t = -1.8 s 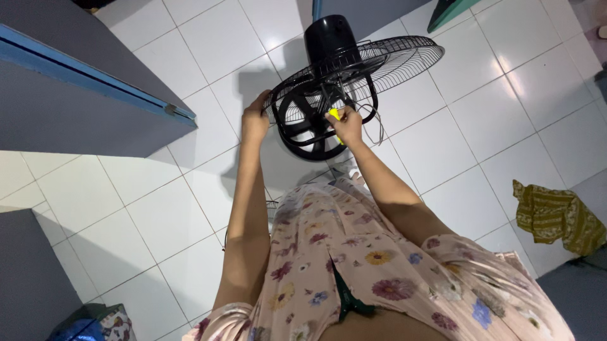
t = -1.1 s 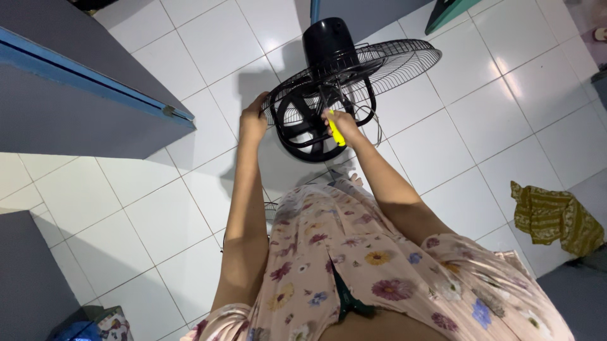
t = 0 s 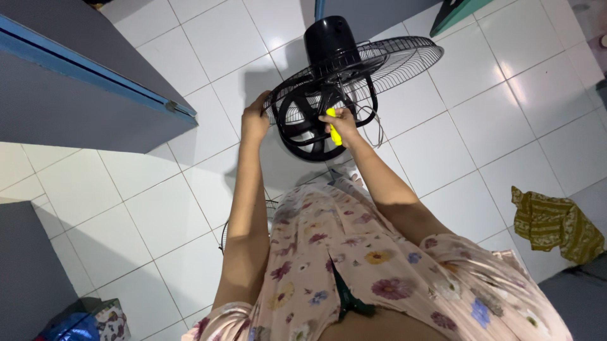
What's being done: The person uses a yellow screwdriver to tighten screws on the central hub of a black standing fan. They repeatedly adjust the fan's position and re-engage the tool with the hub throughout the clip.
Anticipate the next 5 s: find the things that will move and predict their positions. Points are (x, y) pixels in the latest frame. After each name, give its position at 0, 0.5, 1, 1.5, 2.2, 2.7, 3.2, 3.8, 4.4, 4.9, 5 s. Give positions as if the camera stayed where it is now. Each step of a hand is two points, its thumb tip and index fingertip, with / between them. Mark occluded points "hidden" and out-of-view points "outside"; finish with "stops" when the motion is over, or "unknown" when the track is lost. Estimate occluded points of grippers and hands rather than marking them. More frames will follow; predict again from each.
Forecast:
right hand: (322, 117)/(332, 113) (328, 109)/(327, 119) (319, 121)/(332, 113) (329, 112)/(328, 116) (324, 117)/(333, 113) (335, 108)/(323, 113) (324, 113)/(326, 121) (321, 113)/(333, 113) (326, 108)/(329, 111) (334, 106)/(325, 111) (339, 102)/(329, 113)

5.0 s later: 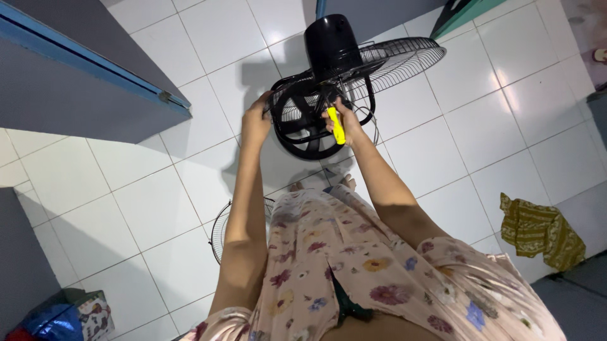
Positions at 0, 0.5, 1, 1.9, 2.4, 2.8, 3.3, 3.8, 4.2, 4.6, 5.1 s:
yellow screwdriver: (334, 117) (332, 118) (335, 111) (335, 112) (336, 112) (335, 114) (357, 108) (354, 111) (354, 111) stops
left hand: (263, 113)/(269, 90) (265, 113)/(264, 95) (261, 118)/(266, 96) (264, 118)/(267, 94) (263, 118)/(266, 95) (262, 118)/(267, 96) (288, 106)/(273, 81) (307, 90)/(307, 73) (304, 85)/(304, 71) stops
right hand: (338, 99)/(328, 110) (329, 106)/(326, 113) (329, 110)/(337, 111) (336, 105)/(326, 108) (337, 103)/(327, 107) (334, 106)/(324, 109) (351, 110)/(357, 102) (348, 114)/(353, 105) (350, 114)/(355, 104) (350, 114)/(355, 103) (349, 108)/(353, 100)

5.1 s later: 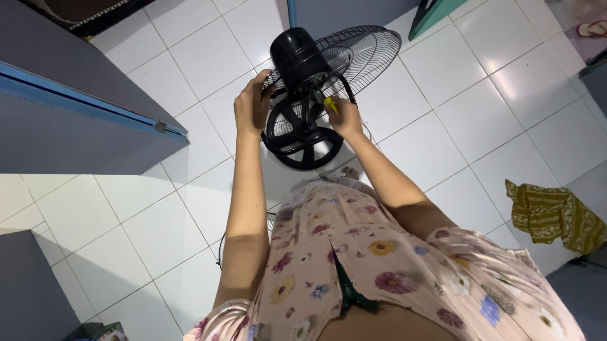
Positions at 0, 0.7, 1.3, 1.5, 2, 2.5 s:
yellow screwdriver: (330, 104) (330, 111) (330, 113) (330, 113) (332, 115) (342, 102)
right hand: (325, 106)/(329, 98) (327, 109)/(329, 114) (333, 114)/(324, 110) (333, 112)/(324, 110) (333, 108)/(325, 114) (340, 100)/(341, 102)

